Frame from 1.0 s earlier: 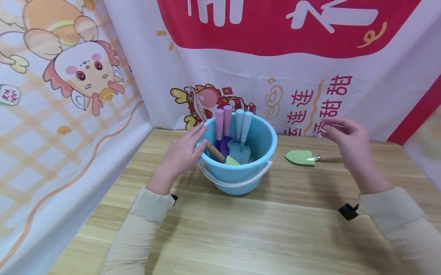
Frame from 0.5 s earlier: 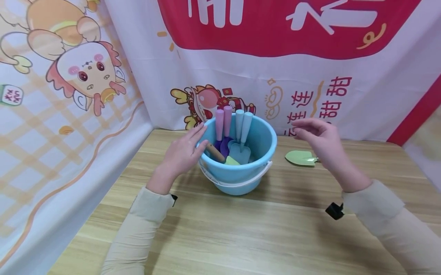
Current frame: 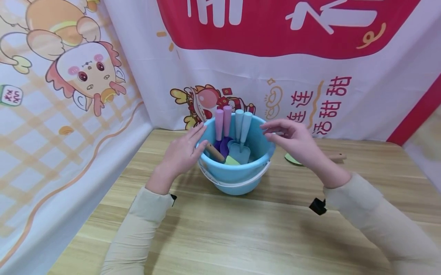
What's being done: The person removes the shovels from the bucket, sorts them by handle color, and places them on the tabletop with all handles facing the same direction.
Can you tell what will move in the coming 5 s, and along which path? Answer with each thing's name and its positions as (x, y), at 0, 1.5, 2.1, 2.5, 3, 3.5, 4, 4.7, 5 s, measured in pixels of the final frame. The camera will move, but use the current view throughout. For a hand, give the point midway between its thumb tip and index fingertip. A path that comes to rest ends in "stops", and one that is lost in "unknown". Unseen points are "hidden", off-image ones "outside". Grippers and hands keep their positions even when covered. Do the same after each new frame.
green shovel with wooden handle: (224, 159) (224, 159) (224, 159) (224, 159) (212, 156) (215, 158) (212, 155) (214, 156) (219, 156)
right hand: (260, 131) (205, 148) (206, 151) (205, 158) (213, 165) (205, 155) (204, 147) (206, 147) (211, 144)

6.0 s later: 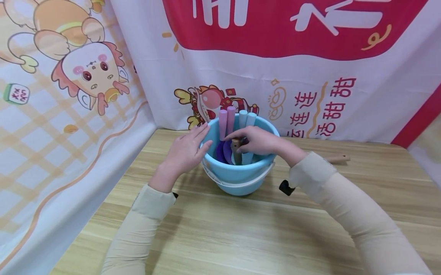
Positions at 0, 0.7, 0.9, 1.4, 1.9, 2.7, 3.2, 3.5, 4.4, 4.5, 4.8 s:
green shovel with wooden handle: (238, 155) (243, 149) (246, 148) (252, 140) (260, 129) (290, 109) (316, 101) (326, 104) (354, 122) (357, 123) (363, 126)
right hand: (228, 144) (238, 134) (241, 132) (256, 121) (270, 109) (317, 84) (352, 79) (364, 85) (386, 110) (389, 112) (395, 115)

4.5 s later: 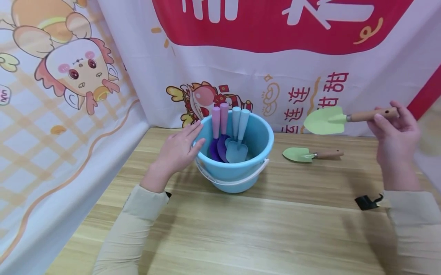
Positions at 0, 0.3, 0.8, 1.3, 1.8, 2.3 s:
green shovel with wooden handle: (349, 118) (353, 121) (367, 123) (377, 130) (388, 141) (391, 150)
right hand: (379, 107) (384, 110) (398, 115) (408, 120) (422, 133) (425, 142)

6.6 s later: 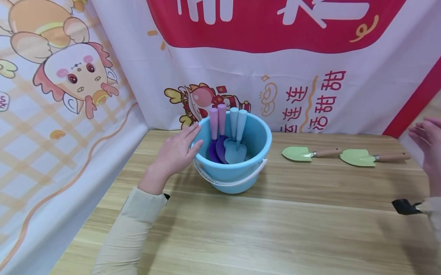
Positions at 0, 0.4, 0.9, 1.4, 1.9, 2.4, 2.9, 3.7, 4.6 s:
right hand: (417, 120) (374, 113) (324, 111) (285, 109) (263, 109) (245, 111) (241, 110) (238, 115) (238, 117)

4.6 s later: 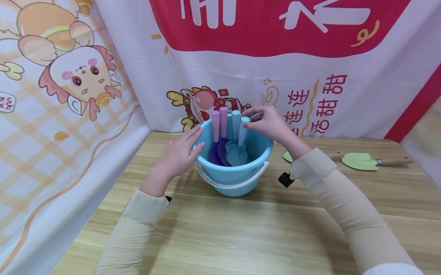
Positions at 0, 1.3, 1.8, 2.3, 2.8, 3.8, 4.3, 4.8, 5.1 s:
light blue shovel with rounded blade: (240, 144) (248, 130) (254, 124) (264, 120) (282, 118) (330, 123) (333, 136) (328, 150) (321, 157)
right hand: (240, 119) (263, 104) (276, 99) (295, 94) (322, 92) (378, 107) (379, 123) (368, 139) (358, 146)

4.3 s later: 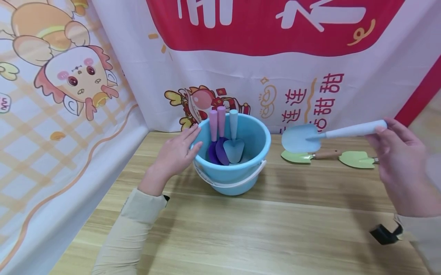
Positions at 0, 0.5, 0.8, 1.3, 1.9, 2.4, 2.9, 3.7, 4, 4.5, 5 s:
light blue shovel with rounded blade: (331, 134) (325, 148) (318, 156) (312, 168) (308, 177) (306, 180) stops
right hand: (375, 121) (365, 138) (355, 144) (345, 157) (339, 170) (336, 173) (333, 174) (334, 179) (333, 181) (336, 177) (338, 167)

